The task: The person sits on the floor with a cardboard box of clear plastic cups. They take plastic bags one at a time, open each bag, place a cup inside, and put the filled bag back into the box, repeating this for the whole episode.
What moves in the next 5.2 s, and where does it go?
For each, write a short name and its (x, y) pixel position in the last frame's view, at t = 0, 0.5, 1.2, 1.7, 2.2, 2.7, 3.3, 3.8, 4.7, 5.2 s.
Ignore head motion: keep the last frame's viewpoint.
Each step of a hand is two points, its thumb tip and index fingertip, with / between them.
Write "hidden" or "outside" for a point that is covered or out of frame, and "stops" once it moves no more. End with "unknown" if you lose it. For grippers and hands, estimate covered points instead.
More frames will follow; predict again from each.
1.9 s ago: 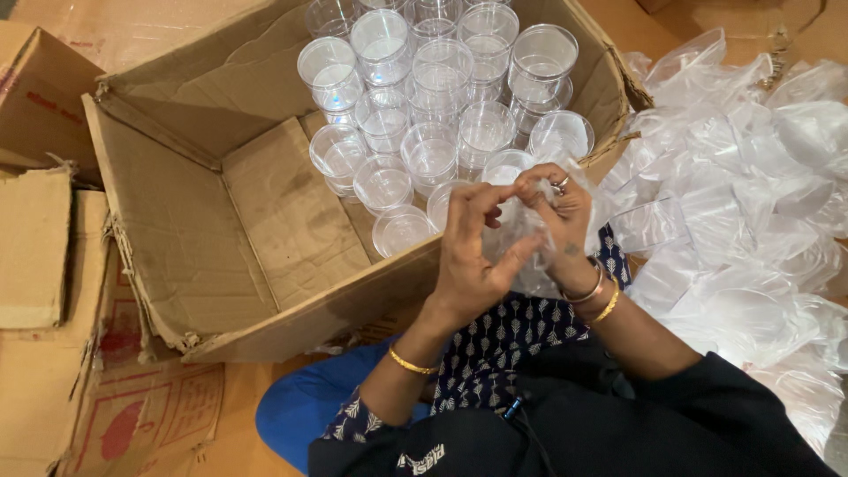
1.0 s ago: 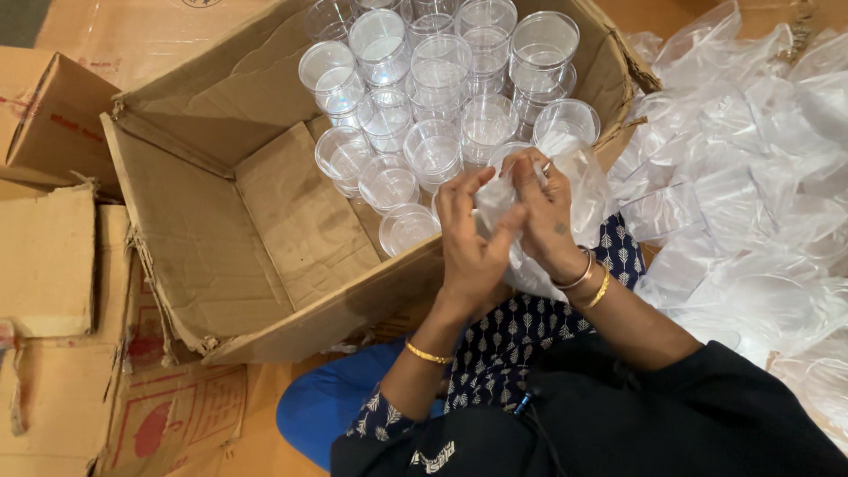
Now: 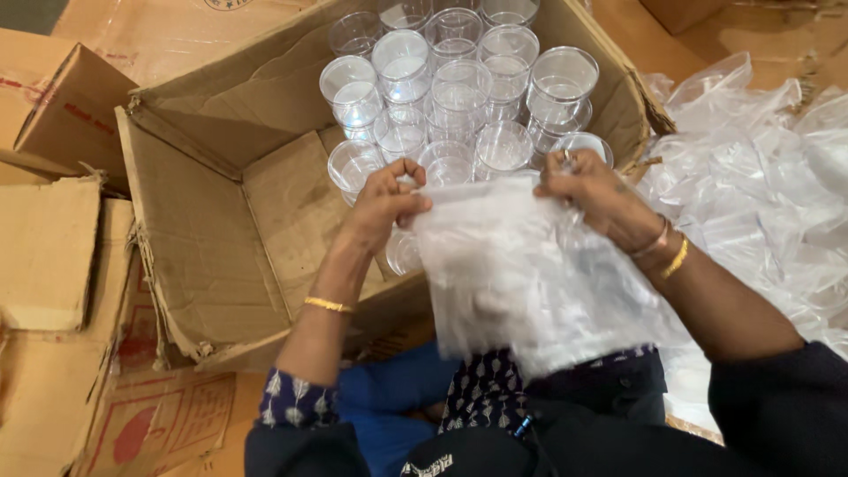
clear plastic bag: (488, 265) (465, 140) (638, 260) hidden hidden hidden hidden hidden hidden hidden
clear plastic bag: hidden hidden hidden (616, 242) (554, 283) (560, 283) (539, 279) (542, 254) (560, 150) (559, 143)
bunch of clear plastic bags: (596, 298) (533, 192) (587, 200) (661, 211) (591, 251) (574, 310) (571, 306) (594, 257) (623, 198) (616, 212)
clear plastic cup: (461, 90) (456, 83) (611, 302) hidden hidden hidden hidden hidden hidden hidden
left hand: (432, 199)/(426, 181) (441, 90)/(424, 88) (547, 302)/(566, 281) (568, 305)/(562, 248) (546, 307)/(530, 294) (541, 290)/(533, 281) (510, 268)/(512, 273) (494, 227)/(504, 237) (523, 93)/(520, 92) (544, 79)/(525, 77)
right hand: (533, 186)/(560, 186) (488, 82)/(487, 80) (707, 216)/(706, 221) (636, 293)/(666, 239) (574, 269)/(575, 263) (566, 261)/(574, 256) (585, 237)/(564, 249) (590, 226)/(561, 238) (613, 110)/(608, 103) (612, 100)/(612, 101)

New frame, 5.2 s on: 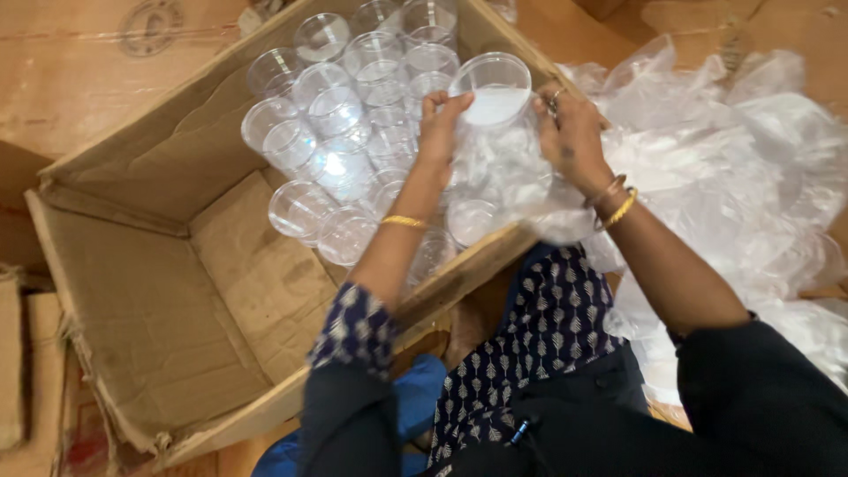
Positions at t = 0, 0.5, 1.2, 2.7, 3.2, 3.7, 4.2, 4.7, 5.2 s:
clear plastic bag: (497, 152) (532, 311) (588, 354) hidden hidden hidden hidden hidden hidden
clear plastic bag: hidden hidden hidden (505, 316) (505, 310) (492, 344) (489, 357) (506, 402) (451, 176)
bunch of clear plastic bags: (563, 212) hidden hidden (574, 287) (575, 281) (595, 286) (493, 306) (502, 332) (535, 178)
clear plastic cup: (492, 95) (539, 309) (591, 405) hidden hidden hidden hidden hidden hidden
left hand: (469, 92)/(452, 90) (485, 301)/(516, 241) (561, 369)/(578, 365) (481, 313)/(472, 314) (501, 330)/(489, 324) (457, 349)/(443, 334) (455, 369)/(458, 353) (442, 450)/(435, 450) (425, 205)/(418, 225)
right hand: (538, 104)/(539, 104) (563, 239)/(561, 241) (605, 265)/(612, 262) (509, 310)/(524, 307) (504, 308)/(505, 311) (517, 315)/(524, 337) (516, 348)/(566, 349) (577, 381)/(635, 339) (528, 170)/(518, 133)

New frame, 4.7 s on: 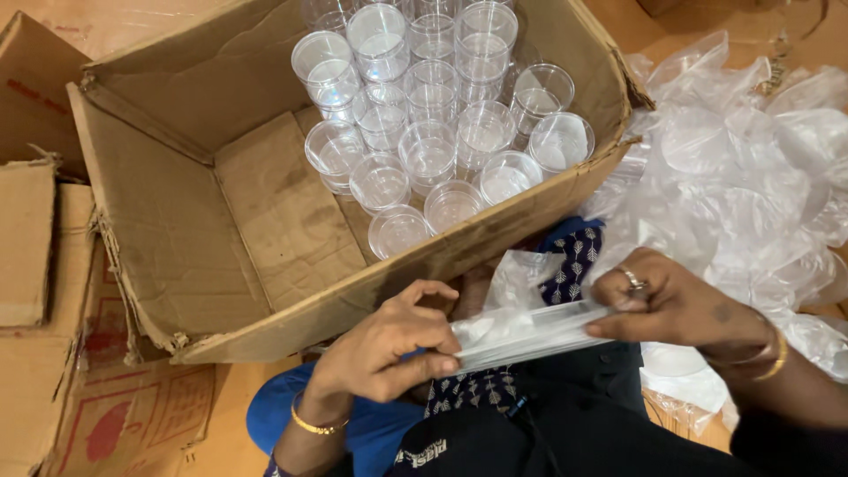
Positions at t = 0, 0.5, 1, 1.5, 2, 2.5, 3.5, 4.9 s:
clear plastic bag: (523, 337) (499, 121) (495, 87) (492, 71) (506, 109) (641, 207) hidden hidden
clear plastic bag: hidden hidden hidden hidden hidden hidden (552, 224) (533, 261)
bunch of clear plastic bags: (523, 278) (580, 135) (580, 124) (610, 90) hidden hidden (578, 206) (525, 196)
clear plastic cup: (486, 33) (486, 33) (486, 33) (489, 34) (496, 112) (613, 227) hidden hidden
left hand: (460, 366)/(452, 366) (470, 145)/(459, 165) (446, 86)/(450, 81) (468, 32)/(454, 33) (469, 109)/(486, 75) (537, 245)/(558, 228) (533, 238)/(528, 228) (496, 224)/(493, 227)
right hand: (591, 330)/(654, 296) (577, 125)/(571, 89) (533, 49)/(540, 57) (513, 28)/(511, 31) (543, 50)/(545, 68) (701, 137)/(691, 144) (566, 212)/(566, 187) (556, 222)/(563, 212)

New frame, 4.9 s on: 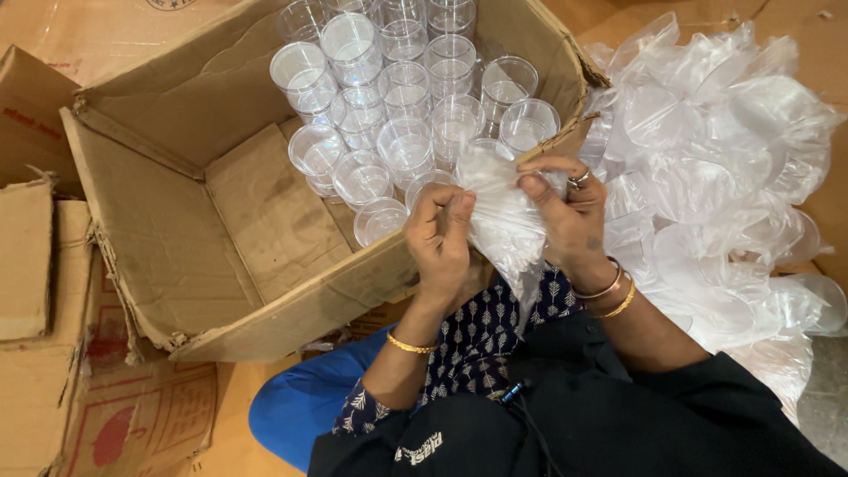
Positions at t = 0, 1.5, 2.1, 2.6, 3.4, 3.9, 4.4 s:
clear plastic bag: (506, 225) (426, 245) (331, 78) (313, 89) (443, 229) (496, 272) (681, 115)
bunch of clear plastic bags: (493, 166) (462, 163) hidden hidden hidden hidden hidden
clear plastic cup: (301, 73) (301, 73) (305, 66) (322, 78) (449, 229) (494, 302) hidden
left hand: (468, 193)/(465, 196) (363, 240)/(355, 214) (291, 62)/(271, 64) (276, 96)/(281, 80) (387, 215)/(421, 171) (460, 270)/(492, 253) (481, 233)/(489, 215)
right hand: (524, 187)/(530, 177) (466, 198)/(498, 192) (342, 69)/(347, 76) (360, 39)/(362, 46) (462, 136)/(458, 155) (470, 161)/(475, 179) (714, 53)/(721, 53)

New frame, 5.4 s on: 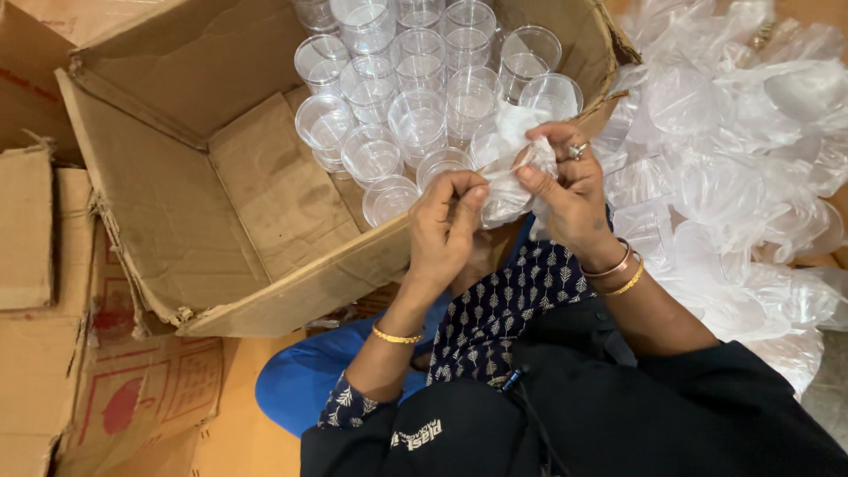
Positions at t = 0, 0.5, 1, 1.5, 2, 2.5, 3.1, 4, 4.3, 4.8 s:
clear plastic bag: (510, 186) (513, 183) (503, 188) (481, 217) (468, 258) (361, 157) (351, 143) (507, 260) (601, 157) hidden
clear plastic cup: (325, 123) (325, 123) (325, 123) (325, 123) (325, 123) (328, 116) (314, 108) (516, 287) (572, 193) hidden
left hand: (485, 187)/(486, 183) (473, 187)/(472, 187) (489, 196)/(485, 193) (449, 211)/(454, 218) (402, 269)/(398, 246) (300, 117)/(290, 122) (309, 111)/(295, 112) (486, 254)/(499, 233) (511, 229)/(521, 188) (519, 213)/(512, 173)
right hand: (521, 173)/(534, 137) (526, 170)/(544, 163) (511, 177)/(523, 162) (511, 163)/(495, 179) (504, 233)/(541, 221) (357, 100)/(366, 95) (343, 86)/(350, 93) (478, 145)/(473, 148) (678, 100)/(674, 105) (568, 169)/(593, 114)

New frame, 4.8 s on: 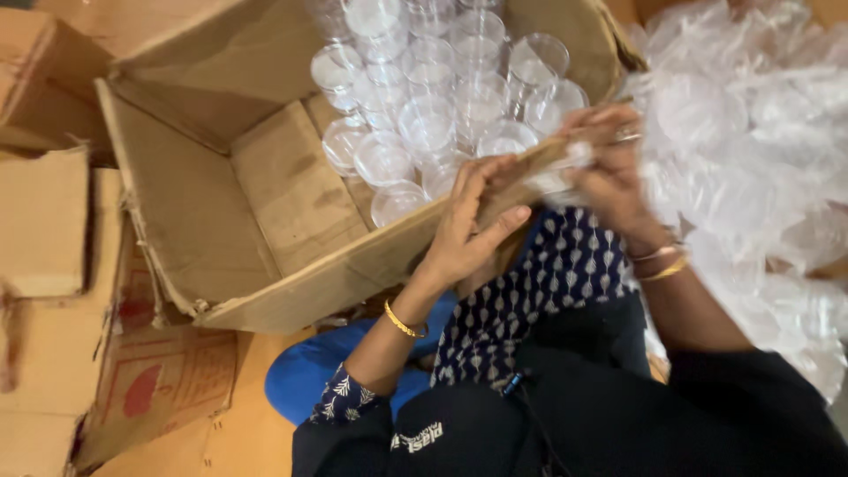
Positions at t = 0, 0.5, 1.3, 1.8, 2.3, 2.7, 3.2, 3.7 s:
clear plastic bag: (563, 175) (513, 201) (485, 215) (502, 206) (492, 278) (460, 237) (396, 72) (413, 79)
left hand: (518, 212)/(512, 174) (488, 210)/(479, 207) (434, 208)/(449, 219) (471, 248)/(465, 220) (437, 255)/(445, 261) (391, 211)/(389, 193) (346, 14)/(341, 12) (375, 16)/(355, 21)
right hand: (570, 171)/(593, 117) (520, 192)/(525, 175) (509, 200)/(503, 215) (518, 203)/(507, 218) (514, 249)/(534, 253) (528, 173)/(562, 169) (416, 19)/(423, 12) (410, 15)/(414, 20)

